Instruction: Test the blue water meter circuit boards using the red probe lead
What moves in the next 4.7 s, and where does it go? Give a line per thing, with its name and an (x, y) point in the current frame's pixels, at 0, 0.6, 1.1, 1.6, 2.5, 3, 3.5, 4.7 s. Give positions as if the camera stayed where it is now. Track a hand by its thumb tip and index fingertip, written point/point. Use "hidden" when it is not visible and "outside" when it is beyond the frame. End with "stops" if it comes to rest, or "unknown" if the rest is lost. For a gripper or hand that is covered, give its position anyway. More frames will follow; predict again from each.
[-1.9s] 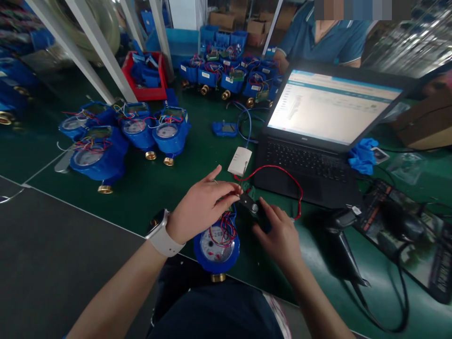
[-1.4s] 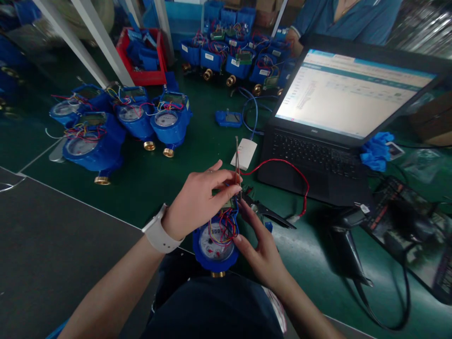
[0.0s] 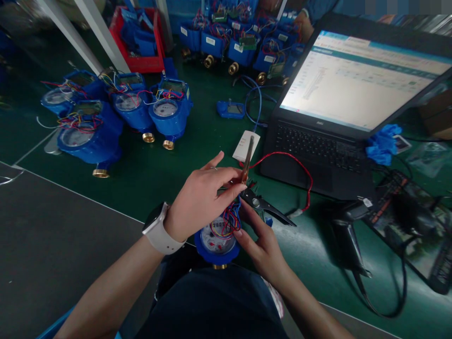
black and blue wire stripper: (263, 205) (263, 205) (285, 200) hidden (257, 191) stops
metal tweezers: (247, 162) (260, 173) (263, 171) (263, 171) (267, 187) (272, 183) (270, 185) (287, 187)
blue water meter with exposed circuit board: (218, 231) (218, 233) (218, 233) (218, 233) (218, 233) (220, 219) (219, 219) (221, 222)
left hand: (246, 186)/(244, 187) (249, 188)/(249, 194) (251, 189)/(249, 193) (250, 191)/(252, 193) (250, 195)/(252, 198) (235, 213)/(217, 169) (237, 214)/(217, 170) (232, 213)/(232, 205)
right hand: (233, 230)/(236, 198) (242, 228)/(246, 195) (288, 224)/(289, 195) (397, 252)/(412, 130) (261, 200)/(259, 168) (250, 192)/(253, 194) (253, 195)/(243, 193) (259, 202)/(258, 193)

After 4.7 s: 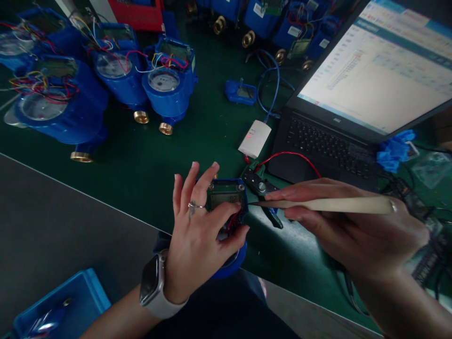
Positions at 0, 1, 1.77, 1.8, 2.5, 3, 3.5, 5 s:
metal tweezers: (321, 204) (311, 207) (308, 212) (307, 210) (327, 210) (366, 288) (359, 228) (313, 216)
blue water meter with exposed circuit board: (224, 226) (224, 226) (223, 225) (223, 225) (222, 225) (219, 220) stops
left hand: (238, 218)/(239, 210) (239, 220)/(239, 210) (240, 220)/(238, 209) (240, 220)/(238, 209) (238, 220)/(237, 210) (250, 247)/(252, 250) (246, 264)/(249, 248) (238, 258)/(243, 249)
right hand: (278, 215)/(280, 206) (270, 210)/(273, 207) (276, 217)/(269, 213) (276, 216)/(269, 211) (278, 213)/(285, 204) (322, 301)/(313, 280) (313, 228)/(318, 222) (277, 218)/(274, 212)

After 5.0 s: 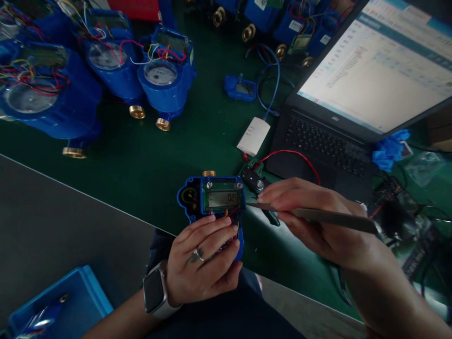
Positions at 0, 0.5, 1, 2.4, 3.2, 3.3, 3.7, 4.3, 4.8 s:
black and blue wire stripper: (262, 188) (262, 188) (262, 188) (305, 184) (379, 235) outside (263, 208) stops
metal tweezers: (311, 215) (320, 210) (318, 212) (271, 181) (262, 193) (275, 189) (283, 198) (294, 206) (301, 225)
blue water meter with exposed circuit board: (216, 217) (215, 215) (215, 215) (212, 240) (212, 240) (212, 240) (212, 240) (214, 216) (214, 214)
left hand: (235, 256)/(240, 247) (233, 255)/(239, 246) (235, 255)/(240, 245) (265, 208)/(257, 204) (263, 207)/(259, 209) (263, 208)/(259, 210) (267, 212)/(261, 210) (234, 241)/(236, 235) (233, 241)/(235, 237)
right hand: (275, 216)/(272, 210) (278, 215)/(279, 207) (277, 217)/(278, 210) (300, 217)/(306, 180) unknown

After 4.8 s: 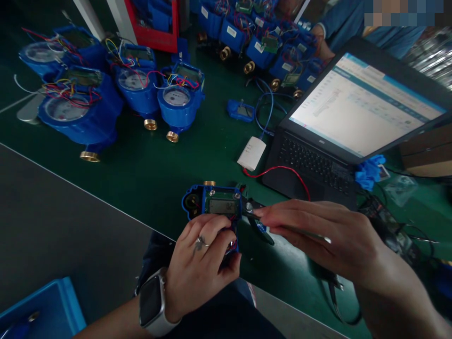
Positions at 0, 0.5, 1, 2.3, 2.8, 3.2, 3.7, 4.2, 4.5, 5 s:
metal tweezers: (290, 227) (269, 184) (264, 177) (279, 190) (277, 202) (258, 177) (246, 175) (265, 168) (310, 210) (307, 245)
right hand: (273, 233)/(262, 225) (257, 190)/(255, 195) (261, 170)/(261, 179) (263, 197)/(259, 199) (258, 205)/(255, 208) (248, 185)/(251, 189) (237, 172)/(245, 178) (256, 163)/(260, 173) (289, 215)/(294, 203) (278, 237)/(278, 239)

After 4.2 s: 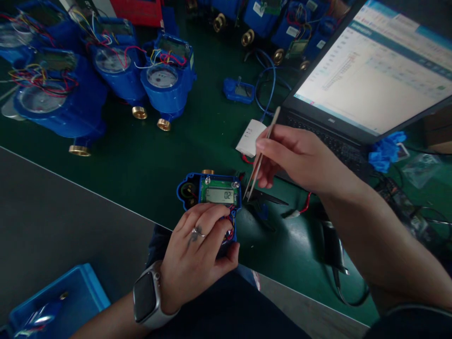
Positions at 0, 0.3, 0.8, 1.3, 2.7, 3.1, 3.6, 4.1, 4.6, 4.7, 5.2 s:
metal tweezers: (263, 153) (313, 196) (309, 235) (300, 234) (298, 204) (270, 189) (262, 170) stops
blue water meter with exposed circuit board: (213, 209) (211, 208) (211, 208) (211, 209) (209, 211) (209, 212) (207, 220) (209, 224) (210, 220) (207, 218) (209, 216)
left hand: (230, 236)/(230, 230) (228, 236)/(229, 231) (228, 237)/(230, 230) (228, 236)/(229, 231) (226, 237)/(227, 234) (224, 235)/(225, 232) (208, 211)/(187, 171) (214, 205)/(199, 175) (204, 202)/(178, 178) (202, 204)/(174, 181) (207, 207)/(177, 183)
right hand: (250, 146)/(256, 157) (287, 202)/(293, 189) (275, 227)/(274, 230) (270, 227)/(267, 233) (284, 202)/(284, 197) (266, 198)/(260, 186) (224, 213)/(226, 172) (229, 207)/(229, 174) (224, 205)/(222, 177) (223, 205)/(224, 180) (227, 204)/(227, 185)

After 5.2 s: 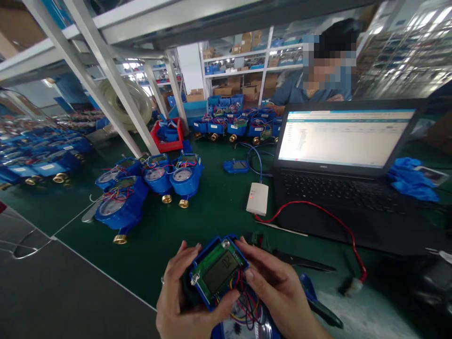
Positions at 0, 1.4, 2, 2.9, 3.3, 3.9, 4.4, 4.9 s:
metal tweezers: (282, 228) (282, 228) (271, 223) (254, 287) (253, 285) (252, 285) (246, 284) (303, 258)
blue water meter with exposed circuit board: (230, 292) (233, 311) (231, 315) (230, 316) (230, 315) (231, 312) (226, 315) (226, 316)
left hand: (228, 281)/(196, 255) (226, 285)/(197, 252) (223, 296)/(190, 278) (226, 297)/(190, 279) (229, 298)/(193, 280) (229, 300)/(193, 282) (225, 304)/(188, 285) (227, 305)/(186, 284)
right hand: (245, 272)/(239, 248) (339, 277)/(345, 266) (275, 231)/(270, 225) (287, 311)/(266, 300) (305, 324)/(266, 302) (308, 327)/(262, 298) (291, 299)/(257, 292) (316, 271)/(304, 258)

